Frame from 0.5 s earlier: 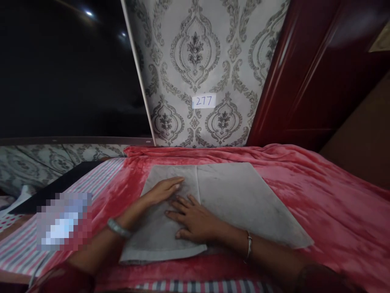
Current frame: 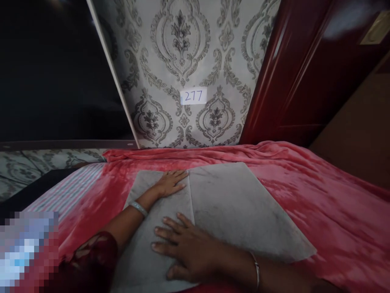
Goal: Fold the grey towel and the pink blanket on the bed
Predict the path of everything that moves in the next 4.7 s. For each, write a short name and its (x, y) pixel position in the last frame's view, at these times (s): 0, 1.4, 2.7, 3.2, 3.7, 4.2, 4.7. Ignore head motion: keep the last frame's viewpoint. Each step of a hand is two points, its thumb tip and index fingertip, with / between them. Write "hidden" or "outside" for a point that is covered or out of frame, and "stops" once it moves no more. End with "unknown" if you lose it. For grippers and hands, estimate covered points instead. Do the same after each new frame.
left hand: (185, 186)/(188, 174) (183, 168)/(182, 170) (183, 180)/(188, 174) (183, 180)/(189, 173) (175, 189)/(179, 179) (172, 195)/(176, 182) (162, 244)/(159, 211)
right hand: (165, 287)/(151, 248) outside/(163, 266) (168, 253)/(157, 222) outside/(156, 286) outside/(157, 264) outside/(163, 290) (179, 226)/(175, 200)

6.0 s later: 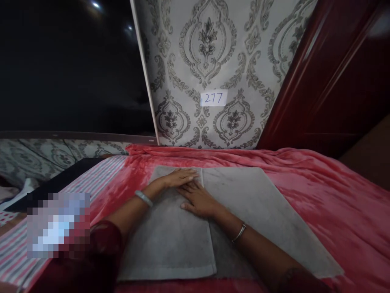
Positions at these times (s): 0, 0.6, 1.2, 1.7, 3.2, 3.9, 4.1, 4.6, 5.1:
grey towel: (215, 216) (215, 216) (215, 216) (215, 216) (211, 213) (183, 208) (183, 209) (179, 209) (181, 211)
left hand: (192, 179)/(199, 177) (195, 178)/(201, 175) (188, 177)/(193, 175) (182, 178)/(188, 175) (204, 197)/(206, 181) (175, 166)/(181, 175) (174, 181)/(176, 177) (161, 185)/(164, 178) unknown
right hand: (178, 208)/(174, 189) (184, 252)/(171, 223) (176, 231)/(166, 211) outside/(148, 277) (307, 227)/(301, 228) (160, 220)/(151, 212) (159, 235)/(149, 221) (143, 275)/(134, 254) (231, 215)/(225, 208)

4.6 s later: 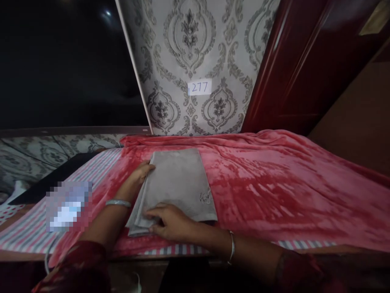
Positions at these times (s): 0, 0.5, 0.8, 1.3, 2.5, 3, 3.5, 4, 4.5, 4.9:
right hand: (150, 228)/(141, 216) (217, 183)/(213, 180) (215, 189)/(212, 186) (216, 190)/(211, 186) (215, 188)/(209, 187) (216, 188)/(210, 186) (212, 191)/(205, 190) (210, 187)/(202, 183) (200, 233)/(190, 208) (187, 212)/(180, 192)

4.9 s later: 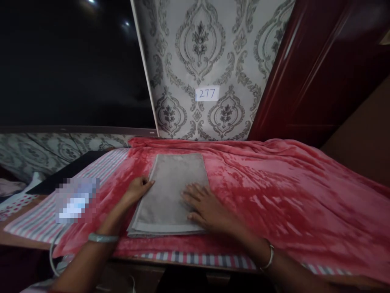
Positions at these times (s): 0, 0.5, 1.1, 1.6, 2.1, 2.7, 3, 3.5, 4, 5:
grey towel: (173, 193) (175, 195) (179, 196) (179, 196) (178, 194) (178, 196) (176, 193) (175, 185) (203, 175) (204, 199)
left hand: (154, 182)/(147, 186) (155, 174)/(151, 176) (158, 158)/(158, 159) (158, 158)/(155, 159) (162, 159)/(158, 163) (163, 162)/(160, 165) (159, 170)/(159, 169) (158, 161)/(156, 160) (167, 175)/(171, 166) (212, 175)/(213, 166)
right hand: (187, 218)/(181, 196) (173, 210)/(168, 191) (181, 168)/(181, 157) (194, 162)/(198, 153) (197, 159)/(193, 158) (194, 161)/(194, 160) (198, 170)/(196, 169) (199, 164)/(198, 159) (237, 166)/(231, 160) (204, 227)/(193, 205)

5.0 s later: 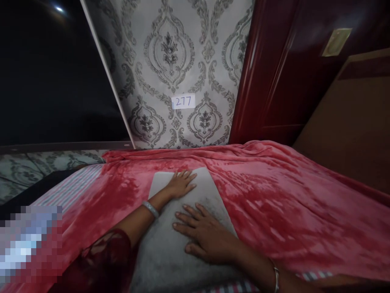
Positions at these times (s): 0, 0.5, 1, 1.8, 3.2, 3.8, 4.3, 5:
grey towel: (183, 221) (183, 221) (185, 219) (183, 212) (190, 211) stops
left hand: (195, 186)/(197, 176) (193, 174)/(188, 173) (193, 173)/(188, 171) (158, 173)/(151, 179) (170, 176)/(171, 169) (191, 185)/(184, 175) (175, 183)/(170, 175) (163, 187)/(159, 178)
right hand: (184, 255)/(172, 227) (184, 253)/(173, 224) (228, 240)/(227, 213) (233, 176)/(228, 181) (218, 179)/(220, 165) (207, 185)/(210, 176) stops

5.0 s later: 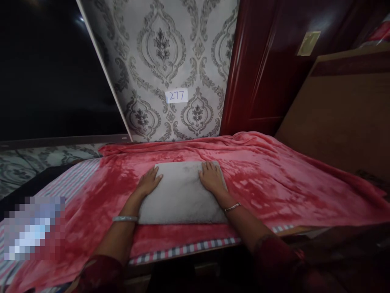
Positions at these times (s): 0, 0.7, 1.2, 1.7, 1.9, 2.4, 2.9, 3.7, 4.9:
grey towel: (183, 192) (183, 192) (183, 192) (186, 192) (186, 190) (185, 189) (184, 181) (189, 181) (190, 189)
left hand: (161, 176)/(157, 168) (186, 195)/(186, 179) (159, 188)/(153, 178) (156, 176)/(152, 171) (156, 176)/(149, 169) (156, 178)/(155, 181) (152, 175)/(151, 170) unknown
right hand: (200, 172)/(203, 164) (195, 197)/(196, 181) (195, 198)/(195, 183) (224, 180)/(226, 170) (222, 181)/(223, 171) (222, 183)/(216, 178) (219, 171)/(216, 162) (218, 195)/(222, 177) (224, 171)/(221, 166)

